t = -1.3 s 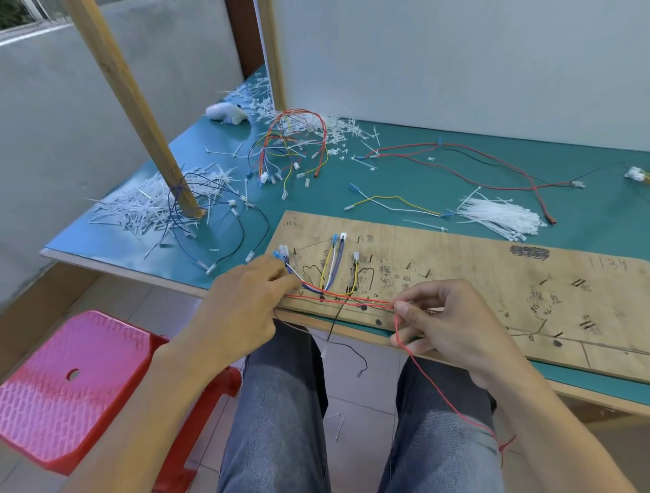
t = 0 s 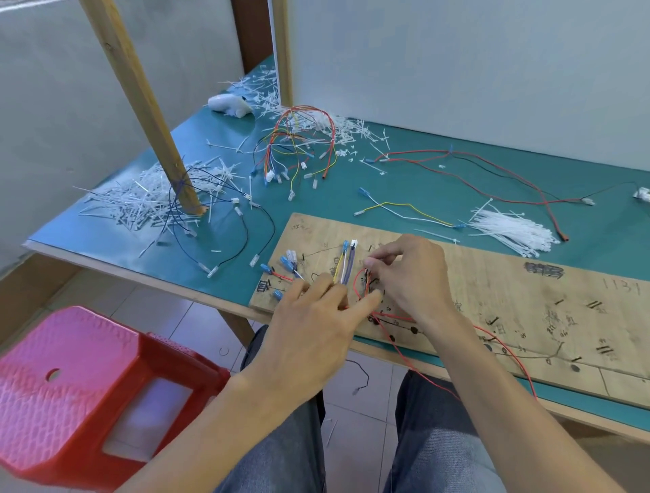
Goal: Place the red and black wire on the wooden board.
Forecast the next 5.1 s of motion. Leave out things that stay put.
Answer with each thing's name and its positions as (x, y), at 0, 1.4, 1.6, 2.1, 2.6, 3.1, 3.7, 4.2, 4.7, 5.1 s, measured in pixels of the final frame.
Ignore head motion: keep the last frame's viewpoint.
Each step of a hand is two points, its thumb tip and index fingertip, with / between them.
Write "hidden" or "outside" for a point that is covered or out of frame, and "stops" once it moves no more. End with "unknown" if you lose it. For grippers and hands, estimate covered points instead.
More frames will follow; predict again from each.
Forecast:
red and black wire: (384, 321) (384, 334) (383, 333) (410, 343) (436, 335) (448, 351) (449, 329) (444, 324) (435, 324) (434, 323)
left hand: (340, 323)/(366, 295) (377, 323)/(374, 320) (376, 321)/(373, 319) (366, 347)/(373, 319) (368, 339)/(377, 315) (355, 347)/(379, 316) (378, 354)/(381, 311) (383, 353)/(380, 312) (383, 356)/(380, 310) (379, 362)/(380, 311)
right hand: (366, 256)/(367, 256) (388, 353)/(401, 353) (395, 350)/(403, 352) (431, 349)/(446, 362) (513, 352)/(521, 366) (559, 390)/(570, 408) (549, 359)/(574, 377) (562, 396)/(570, 413) (482, 345)/(479, 334) (487, 357)/(491, 339)

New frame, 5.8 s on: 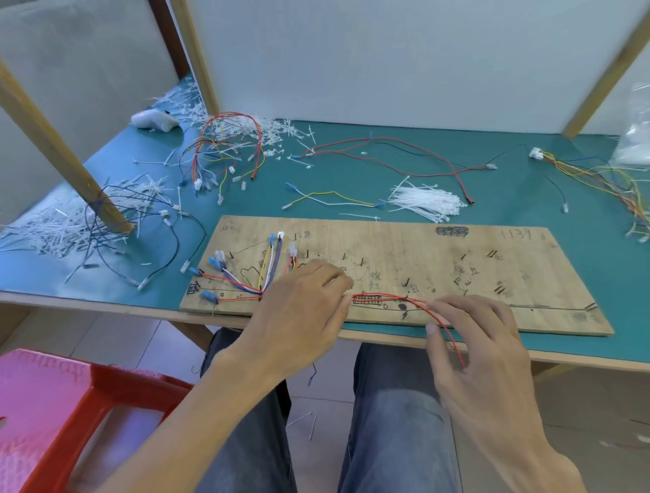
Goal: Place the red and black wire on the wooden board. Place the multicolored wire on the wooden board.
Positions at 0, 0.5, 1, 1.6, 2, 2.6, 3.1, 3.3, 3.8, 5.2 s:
multicolored wire: (607, 185) (607, 185) (607, 185) (648, 173) (640, 172) outside outside outside outside (626, 103)
left hand: (347, 294)/(346, 288) (398, 255)/(376, 245) (409, 258)/(371, 248) (403, 259)/(366, 243) (405, 259)/(372, 249) (407, 258)/(378, 246) (408, 256)/(381, 242) (408, 256)/(383, 243) (623, 146)/(611, 162) (424, 46)/(443, 63)
right hand: (438, 324)/(432, 307) (439, 275)/(434, 270) (471, 238)/(467, 241) (562, 156)/(551, 146) (552, 157)/(545, 161) (605, 95)/(603, 97) (600, 134)/(621, 125) outside (600, 159)/(623, 141) outside

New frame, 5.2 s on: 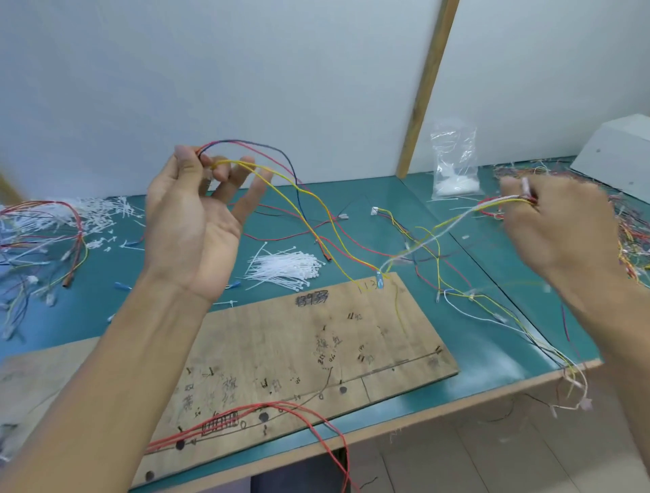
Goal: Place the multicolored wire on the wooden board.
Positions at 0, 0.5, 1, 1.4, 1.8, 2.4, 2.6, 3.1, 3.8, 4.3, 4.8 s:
multicolored wire: (340, 239) (207, 335) hidden outside outside outside outside (14, 461) (49, 487) outside outside
left hand: (191, 146)/(214, 165) (103, 82)/(135, 126) unknown

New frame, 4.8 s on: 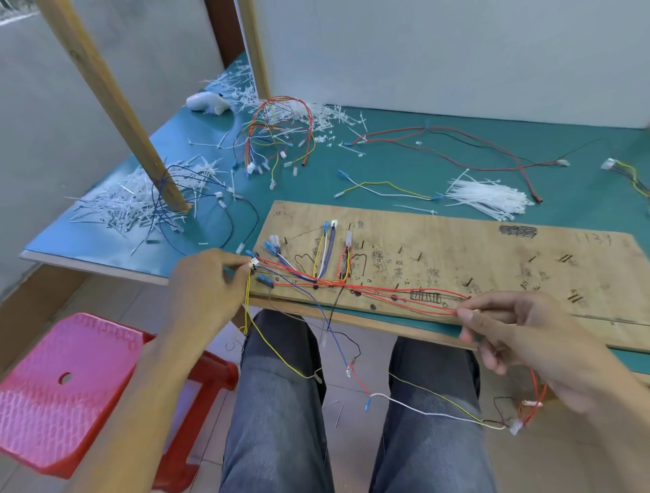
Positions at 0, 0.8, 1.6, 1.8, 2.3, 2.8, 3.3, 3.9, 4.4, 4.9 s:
multicolored wire: (340, 295) (379, 301) (397, 293) (402, 288) (375, 294) (370, 294) (360, 290) (356, 287) (361, 289) (365, 289)
left hand: (248, 264)/(252, 261) (332, 331)/(368, 284) (358, 348)/(380, 295) (404, 348)/(424, 306) (409, 400)/(421, 361) (358, 353)/(367, 363) (334, 295)/(341, 293) (370, 223)/(365, 225) (350, 236)/(354, 240) (369, 250)/(361, 240)
right hand: (459, 314)/(453, 317) (470, 301)/(459, 296) (423, 246)/(423, 258) (426, 252)/(426, 257) (424, 249)/(424, 255) (419, 241)/(413, 248) (389, 284)/(388, 283) (353, 303)/(380, 299) (377, 323)/(378, 314) (388, 328)/(392, 327)

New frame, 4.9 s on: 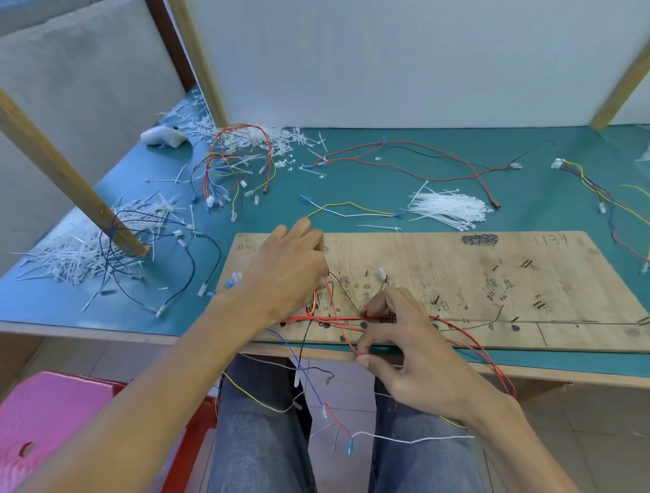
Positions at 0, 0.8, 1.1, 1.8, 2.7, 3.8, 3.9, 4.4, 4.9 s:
multicolored wire: (333, 320) (349, 306) (348, 311) (353, 313) (324, 318) (318, 320) (320, 319) (307, 322) (289, 340)
left hand: (334, 278)/(326, 268) (338, 358)/(360, 316) (342, 365)/(358, 314) (356, 360)/(359, 312) (364, 366)/(363, 314) (364, 388)/(361, 317) (363, 384)/(362, 315) (360, 383)/(354, 321) (210, 321)/(215, 298)
right hand: (359, 361)/(362, 360) (403, 350)/(403, 352) (446, 344)/(445, 347) (449, 301)/(448, 309) (455, 351)/(459, 314) (410, 389)/(430, 326) (410, 384)/(432, 323) (412, 395)/(452, 321) (288, 393)/(307, 378)

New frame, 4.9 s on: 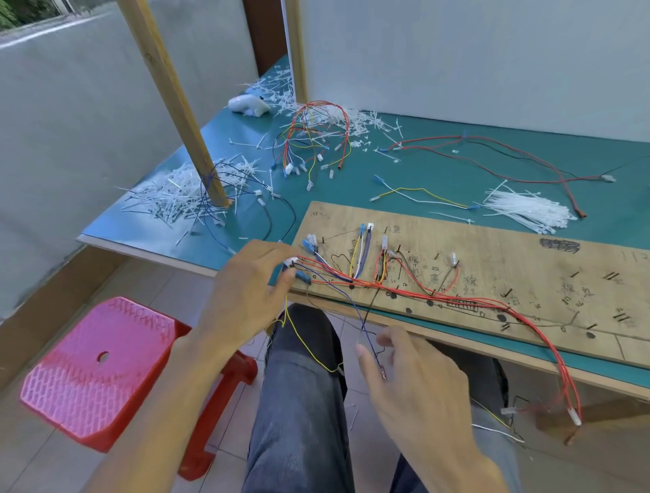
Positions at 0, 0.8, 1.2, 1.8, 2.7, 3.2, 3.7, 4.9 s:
multicolored wire: (361, 300) (371, 301) (380, 294) (372, 274) (358, 264) (357, 257) (354, 262) (358, 250)
left hand: (289, 270)/(296, 251) (287, 280)/(293, 262) (345, 315)/(356, 274) (358, 321)/(351, 278) (353, 299)/(352, 270) (331, 256)/(327, 223) (344, 237)/(339, 239) (322, 239)/(330, 233)
right hand: (357, 345)/(372, 337) (420, 328)/(409, 320) (430, 317)/(421, 304) (397, 230)/(397, 236) (363, 218)/(376, 222) (362, 218)/(371, 222) (361, 218)/(370, 222) (315, 277)/(322, 290)

